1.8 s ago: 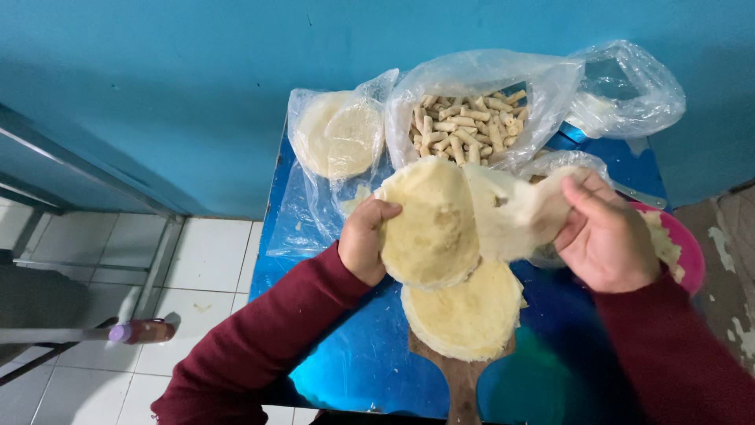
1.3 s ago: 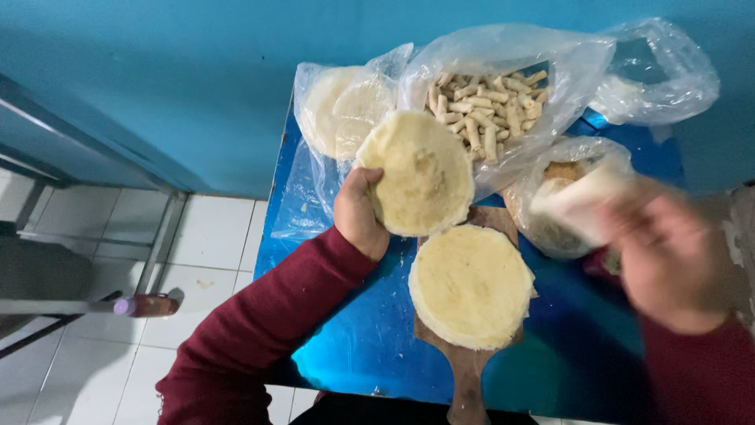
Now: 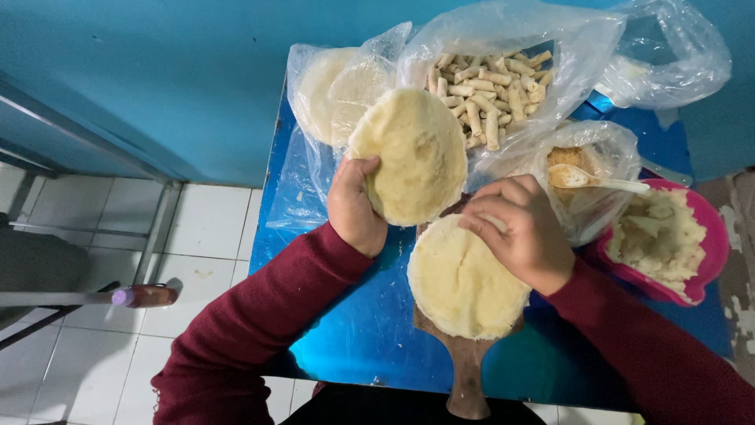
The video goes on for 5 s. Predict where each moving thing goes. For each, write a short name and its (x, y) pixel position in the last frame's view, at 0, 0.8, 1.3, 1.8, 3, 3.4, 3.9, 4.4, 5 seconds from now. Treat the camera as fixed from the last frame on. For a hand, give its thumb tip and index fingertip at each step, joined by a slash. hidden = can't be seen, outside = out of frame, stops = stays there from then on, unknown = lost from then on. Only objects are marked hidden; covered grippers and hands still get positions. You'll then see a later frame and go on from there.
stack of round pastry wrappers: (408, 156) (472, 85) (482, 88) (475, 92) (565, 159) (485, 160) (504, 183) (601, 58) (464, 37)
thin round pastry wrapper: (468, 277) (585, 330) stops
thin round pastry wrapper: hidden hidden hidden hidden (619, 150) (555, 156) (576, 185) outside outside
left hand: (372, 160)/(385, 127) (433, 88)/(444, 50) (444, 91)/(458, 51) (434, 92)/(457, 56) (532, 184)/(595, 132) (501, 177)/(531, 147) (504, 178)/(536, 134) (549, 24)/outside (374, 17)/outside
right hand: (466, 221)/(471, 211) (584, 239)/(578, 228) (590, 255)/(582, 244) (535, 282)/(535, 269) (599, 216)/(603, 188) (556, 205)/(539, 158) (610, 162)/(568, 172) outside outside

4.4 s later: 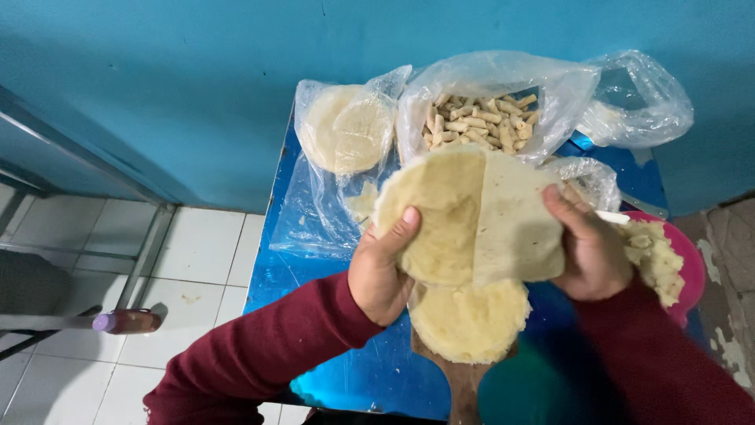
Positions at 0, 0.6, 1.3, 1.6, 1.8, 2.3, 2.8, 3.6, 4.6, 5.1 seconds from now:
stack of round pastry wrappers: (434, 216) (402, 182) (377, 182) (377, 172) (374, 185) (401, 178) (401, 175) (412, 184) (436, 244) (454, 275)
thin round pastry wrapper: (519, 220) (546, 186) (449, 282) (441, 271) (434, 280) (457, 275) (452, 266) (456, 354) stops
thin round pastry wrapper: hidden hidden hidden hidden hidden hidden hidden hidden (451, 267) (473, 260)
left hand: (412, 211)/(437, 181) (362, 175)/(386, 160) (347, 176)/(367, 158) (349, 163)/(368, 148) (347, 176)/(368, 160) (378, 170)/(393, 154) (379, 166)/(392, 150) (387, 178)/(419, 167) (421, 304)/(430, 214) (455, 325)/(459, 255)
right hand: (555, 186)/(513, 177) (613, 153)/(590, 164) (449, 313)/(437, 295) (432, 303)/(414, 286) (414, 327)/(405, 298) (465, 249)/(467, 233) (462, 249)/(459, 237) (449, 232)/(452, 218) (477, 274)/(476, 274) (433, 329)/(486, 238)

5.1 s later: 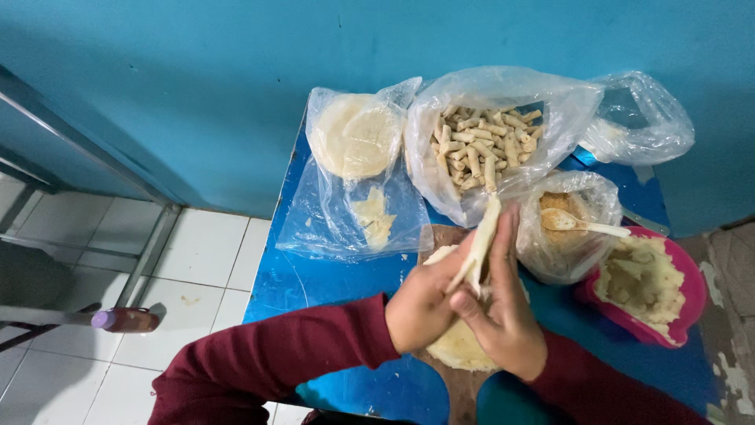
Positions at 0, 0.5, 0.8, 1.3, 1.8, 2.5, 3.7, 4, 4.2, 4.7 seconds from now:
stack of round pastry wrappers: (478, 246) (454, 239) (447, 224) (434, 192) (392, 191) (436, 223) (507, 233) (506, 238) (522, 243) (484, 243)
thin round pastry wrapper: (492, 242) (515, 235) (528, 222) (609, 191) (457, 308) (505, 347) stops
thin round pastry wrapper: hidden hidden hidden hidden hidden hidden (562, 275) (552, 277) (575, 289) (582, 233)
left hand: (477, 292)/(482, 230) (441, 236)/(463, 212) (421, 214)/(443, 193) (378, 186)/(396, 157) (355, 192)/(374, 170) (398, 214)/(428, 192) (491, 306)/(478, 191) (500, 262)/(496, 201) (517, 277)/(519, 218) (457, 221)/(484, 199)
right hand: (460, 288)/(508, 212) (567, 235)/(516, 218) (583, 214)/(536, 199) (686, 172)/(637, 144) (464, 354)/(436, 310) (480, 401)/(471, 326) (548, 261)/(558, 247) (506, 304)/(526, 260) (494, 302)/(538, 211) (578, 238)/(548, 215)

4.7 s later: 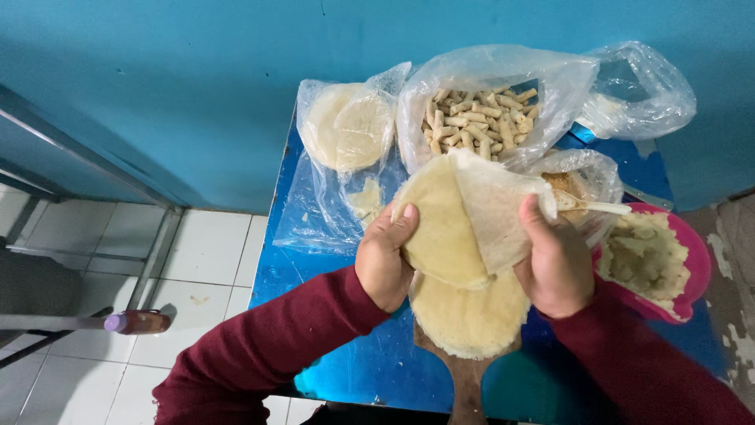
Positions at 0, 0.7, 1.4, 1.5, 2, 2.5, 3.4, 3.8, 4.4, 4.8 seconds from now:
stack of round pastry wrappers: (439, 222) (408, 198) (402, 192) (401, 194) (444, 226) (454, 208) (459, 241) (452, 221) (427, 218) (382, 188)
thin round pastry wrapper: (501, 210) (602, 175) (457, 291) (463, 304) stops
thin round pastry wrapper: hidden hidden hidden hidden hidden hidden (499, 235) (518, 209) (575, 203) (570, 190)
left hand: (415, 205)/(439, 185) (355, 185)/(371, 160) (363, 188)/(378, 165) (365, 190)/(378, 164) (416, 229)/(455, 203) (451, 271)/(427, 176) (450, 234)/(467, 195) (426, 214)/(445, 182) (374, 202)/(391, 177) (350, 181)/(362, 154)
right hand: (518, 213)/(499, 195) (665, 174)/(630, 146) (472, 337)/(446, 285) (466, 342)/(441, 290) (455, 295)/(463, 269) (462, 269)/(463, 250) (522, 215)/(506, 220) (563, 180)/(527, 169) (665, 167)/(629, 162) (569, 235)/(568, 215)

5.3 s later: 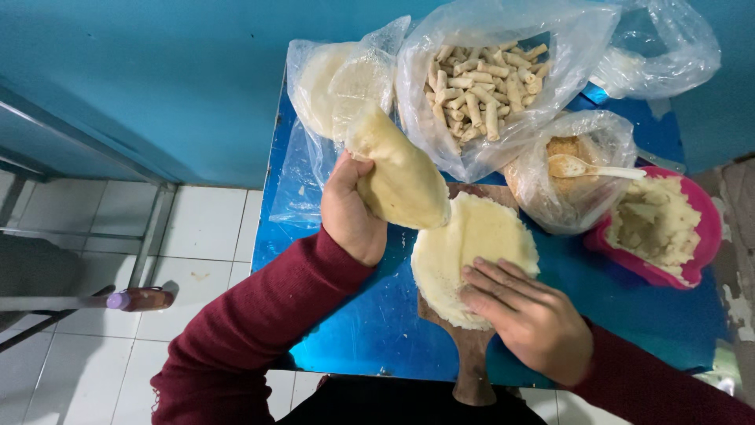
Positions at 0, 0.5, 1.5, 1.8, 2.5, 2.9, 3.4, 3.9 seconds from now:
stack of round pastry wrappers: (399, 172) (405, 174) (415, 176) (441, 188) (456, 164) (476, 163) (485, 175) (486, 176)
thin round pastry wrapper: (474, 260) (490, 265) stops
left hand: (367, 161)/(377, 130) (375, 164)/(387, 132) (387, 169)/(401, 129) (415, 183)/(438, 149) (424, 171)/(410, 118) (485, 234)/(479, 168) (481, 251)/(491, 167) (463, 222)/(480, 176)
right hand: (490, 309)/(470, 292) (484, 318)/(481, 288) (521, 254)/(533, 252) (520, 236)/(528, 225) (474, 225)/(481, 212) (499, 208)/(494, 193) (499, 225)/(492, 201) (498, 220)/(498, 199)

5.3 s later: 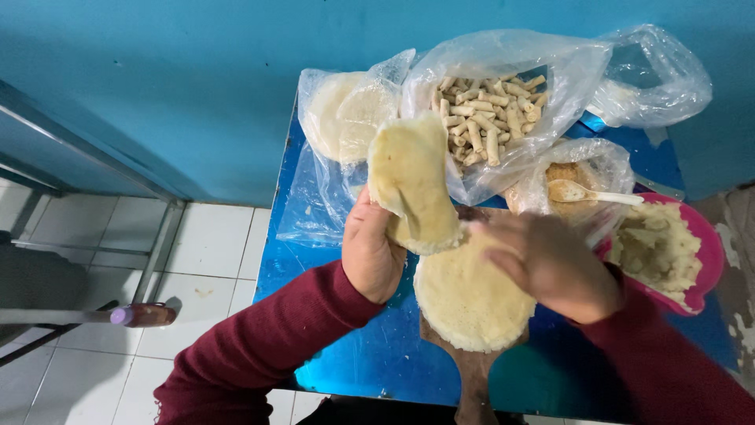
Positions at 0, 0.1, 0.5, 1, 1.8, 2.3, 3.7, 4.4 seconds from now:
stack of round pastry wrappers: (413, 184) (416, 187) (465, 213) (445, 217) (402, 190) (405, 199) (490, 195) (495, 222)
thin round pastry wrapper: hidden hidden (475, 215) (503, 207) (476, 284) (489, 302) stops
left hand: (386, 194)/(401, 164) (394, 196)/(411, 170) (471, 250)/(477, 212) (419, 200)/(448, 184) (372, 181)/(395, 163) (371, 187)/(397, 169) (486, 277)/(490, 205) (474, 257)/(485, 211)
right hand: (484, 256)/(477, 236) (496, 233)/(493, 206) (458, 269)/(485, 192) (518, 217)/(505, 187) (466, 324)/(440, 279) (459, 351)/(430, 304) (493, 266)/(505, 246) (500, 301)/(545, 180)

